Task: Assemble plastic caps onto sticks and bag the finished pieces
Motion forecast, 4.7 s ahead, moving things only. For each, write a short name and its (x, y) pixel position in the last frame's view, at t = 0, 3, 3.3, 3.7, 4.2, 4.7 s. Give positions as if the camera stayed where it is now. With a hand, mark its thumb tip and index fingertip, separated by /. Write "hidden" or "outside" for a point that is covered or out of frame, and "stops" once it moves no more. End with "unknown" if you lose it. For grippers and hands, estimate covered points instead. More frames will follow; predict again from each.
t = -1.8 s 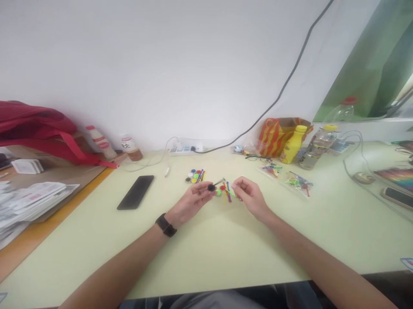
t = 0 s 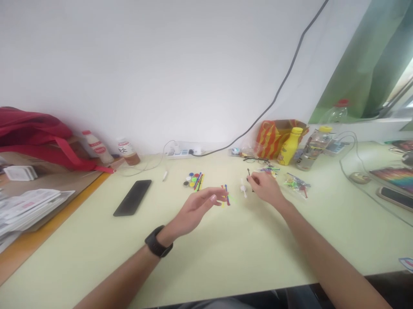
black cap on black stick: (250, 177) (252, 187) stops
green plastic stick: hidden hidden (219, 206) (223, 198) (223, 192) (213, 194)
right hand: (248, 180)/(254, 189) (222, 205)/(213, 200) (222, 206)/(217, 207) (225, 200)/(221, 200) (231, 192)/(226, 192) (229, 193)/(221, 193)

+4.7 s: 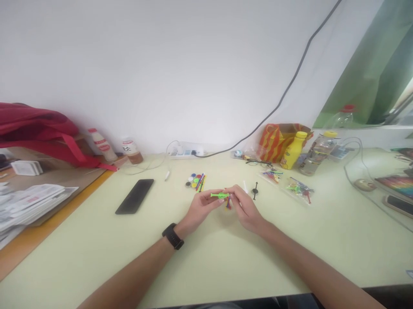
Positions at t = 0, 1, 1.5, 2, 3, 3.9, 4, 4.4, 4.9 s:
green plastic stick: (219, 196) (225, 202) stops
left hand: (226, 201)/(228, 191) (223, 206)/(229, 201) (226, 206)/(231, 202) (222, 200)/(220, 194) stops
right hand: (232, 195)/(224, 195) (229, 193)/(226, 192) (230, 190)/(228, 190) (236, 192)/(230, 182) (231, 197)/(231, 183) (227, 200)/(229, 199) (228, 199)/(229, 198) (235, 192)/(230, 204) (232, 194)/(235, 199)

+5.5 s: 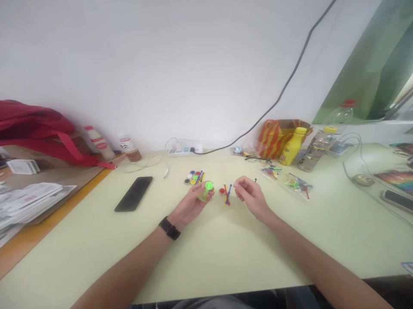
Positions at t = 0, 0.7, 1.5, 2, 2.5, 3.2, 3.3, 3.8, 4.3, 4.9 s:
green plastic cap: (209, 185) (218, 189) (241, 175) (245, 178) (249, 181) stops
green plastic stick: (206, 191) (216, 192) (243, 180) (245, 182) stops
blue plastic cap: hidden hidden (209, 196) (209, 197) (216, 195) (218, 194) (218, 194) (218, 194) (219, 192) hidden
left hand: (206, 185)/(209, 187) (216, 193)/(217, 185) (216, 198)/(218, 192) (213, 199)/(218, 190) (219, 201)/(219, 189) (218, 197)/(219, 191) (218, 197)/(218, 193) (220, 198)/(221, 192) (219, 202)/(222, 196) (224, 200)/(226, 192)
right hand: (234, 184)/(236, 190) (231, 190)/(230, 190) (242, 178)/(243, 181) (250, 179)/(252, 184) (230, 197)/(226, 197) (233, 194)/(231, 197) (233, 194)/(232, 196) (228, 196)/(220, 190) (228, 191)/(226, 192) (225, 196)/(223, 197)

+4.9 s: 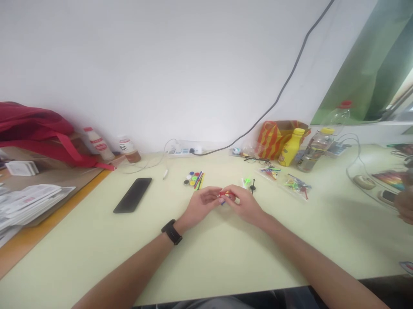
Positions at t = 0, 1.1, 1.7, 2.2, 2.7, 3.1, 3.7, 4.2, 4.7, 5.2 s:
red plastic stick: (227, 194) (215, 195) (213, 196) (216, 197) (221, 189) (221, 189) (222, 199) (221, 193) stops
right hand: (225, 197)/(223, 198) (226, 196)/(221, 188) (228, 192)/(226, 190) (228, 190)/(227, 189) (232, 185)/(230, 182) (233, 188)/(234, 204) (223, 198)/(224, 191) (232, 189)/(238, 210) (225, 195)/(226, 192) (232, 190)/(236, 207)

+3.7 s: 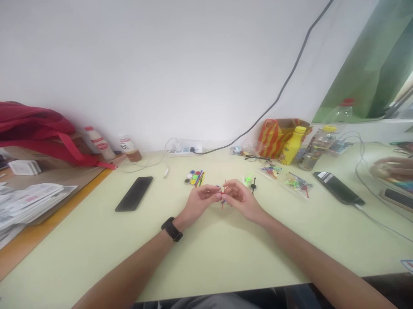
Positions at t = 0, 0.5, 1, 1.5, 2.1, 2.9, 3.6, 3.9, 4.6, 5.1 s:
red plastic cap: (222, 195) (221, 193) (223, 194) (222, 194) (223, 196) (219, 191) (220, 192) (219, 191) (208, 180) (211, 183)
red plastic stick: (223, 197) (221, 192) (223, 197) (222, 194) (223, 194) (220, 191) (222, 191) (220, 192) (208, 181) (211, 183)
left hand: (221, 197)/(221, 191) (220, 195)/(220, 190) (222, 198)/(222, 192) (221, 196)/(222, 192) (222, 197)/(223, 192) (220, 193)/(219, 190) (220, 195)/(219, 190) (220, 195)/(219, 189) (205, 181)/(209, 179) (209, 185)/(211, 180)
right hand: (224, 197)/(224, 189) (232, 188)/(238, 209) (225, 194)/(226, 191) (233, 189)/(236, 206) (225, 196)/(225, 193) (229, 190)/(230, 191) (229, 191)/(231, 175) (233, 185)/(240, 205) (232, 185)/(235, 190) (231, 185)/(234, 191)

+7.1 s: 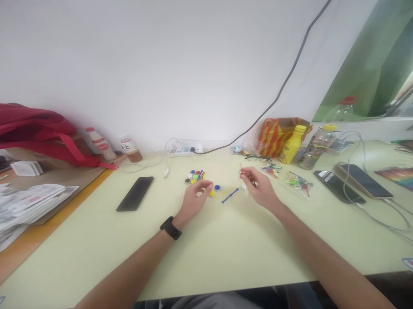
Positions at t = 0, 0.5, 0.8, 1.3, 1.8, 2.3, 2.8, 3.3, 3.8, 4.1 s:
red plastic cap: (245, 175) (251, 179) (256, 182) (264, 186) stops
red plastic stick: (244, 173) (261, 181) (259, 178) (268, 185) stops
yellow plastic cap: (212, 194) (212, 194) (212, 193) (212, 191) (210, 186) (213, 188) (215, 189) (214, 189) (219, 193) (221, 195)
yellow plastic stick: (222, 194) (222, 194) (222, 194) (222, 194) (224, 194) (225, 194) (238, 194) (236, 189) (228, 188) (223, 198)
blue plastic stick: (230, 196) (230, 196) (230, 196) (224, 200) (232, 196) (237, 201) (240, 200) (238, 186) hidden hidden
left hand: (213, 186)/(214, 186) (217, 197)/(219, 188) (215, 197)/(218, 187) (216, 194)/(218, 189) (214, 188)/(212, 184) (212, 184)/(216, 185) (202, 187)/(218, 189) (208, 182)/(217, 186) (204, 191)/(222, 191) (214, 188)/(225, 191)
right hand: (243, 177)/(242, 175) (263, 187)/(261, 177) (255, 180)/(255, 176) (230, 199)/(227, 201) (233, 189)/(232, 192) (233, 206)/(231, 197) (242, 198)/(240, 194) (233, 192)/(236, 192) (236, 186)/(230, 191) (232, 189)/(225, 187)

